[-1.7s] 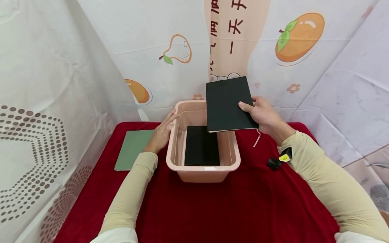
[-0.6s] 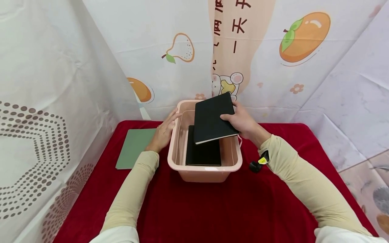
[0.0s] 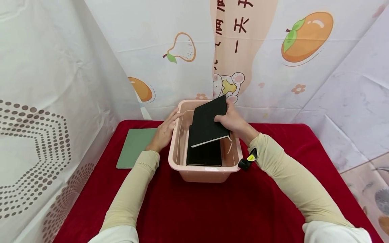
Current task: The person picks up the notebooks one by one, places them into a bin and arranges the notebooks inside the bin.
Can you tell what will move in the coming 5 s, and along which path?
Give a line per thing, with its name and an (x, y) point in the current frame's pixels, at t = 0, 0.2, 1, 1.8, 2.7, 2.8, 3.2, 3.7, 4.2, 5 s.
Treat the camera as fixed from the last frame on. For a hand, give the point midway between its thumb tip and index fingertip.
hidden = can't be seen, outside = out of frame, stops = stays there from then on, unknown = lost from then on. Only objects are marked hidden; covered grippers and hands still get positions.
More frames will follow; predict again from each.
black notebook with ribbon bookmark: (210, 123) (207, 125) (203, 127) (200, 126) (200, 132) (200, 132) (200, 134) (200, 135) (203, 139) (204, 143)
right hand: (218, 108) (217, 109) (210, 110) (209, 110) (205, 121) (204, 123) (204, 125) (204, 128) (208, 127) (205, 123)

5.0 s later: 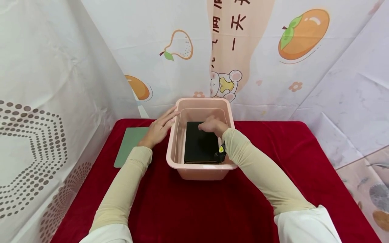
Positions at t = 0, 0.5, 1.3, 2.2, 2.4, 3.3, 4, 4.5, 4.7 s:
left hand: (175, 116) (175, 116) (176, 116) (177, 115) (178, 115) (164, 113) (148, 117) (139, 122) (133, 124)
right hand: (203, 122) (205, 115) (207, 104) (223, 113) (226, 116) (228, 119) stops

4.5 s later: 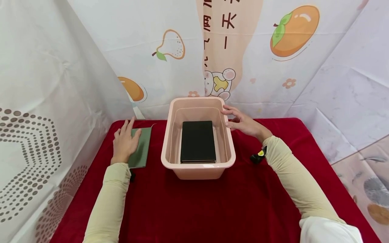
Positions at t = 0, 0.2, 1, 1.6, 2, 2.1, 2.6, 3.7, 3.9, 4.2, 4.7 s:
green notebook: (139, 149) (139, 149) (139, 149) (133, 148) (133, 148) (132, 149) (133, 147) (134, 146) (134, 146) (134, 145) (133, 140)
left hand: (133, 123) (128, 126) (123, 139) (121, 149) (121, 149) (121, 149) (121, 146) (112, 141) (112, 140) (112, 138) (109, 132)

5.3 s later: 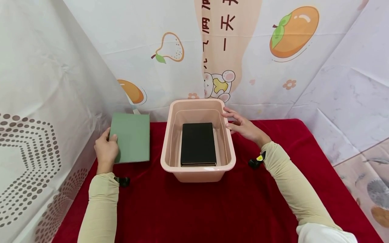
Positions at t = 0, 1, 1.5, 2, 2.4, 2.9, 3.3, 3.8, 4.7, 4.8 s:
green notebook: (130, 138) (130, 125) (133, 117) (139, 113) (144, 110) (154, 107) (162, 104) (173, 106) (188, 113) (191, 114)
left hand: (107, 130) (104, 116) (106, 107) (113, 103) (118, 100) (130, 95) (139, 93) (151, 94) (168, 101) (170, 102)

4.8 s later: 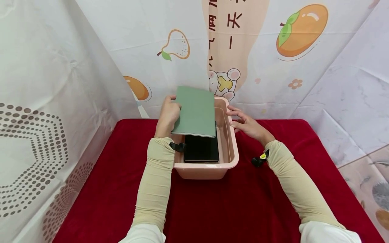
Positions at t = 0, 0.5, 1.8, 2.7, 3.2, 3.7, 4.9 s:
green notebook: (195, 112) (201, 116) (203, 125) (203, 131) (203, 131) (203, 133) (203, 138)
left hand: (175, 99) (182, 101) (188, 108) (186, 113) (188, 115) (188, 116) (189, 122)

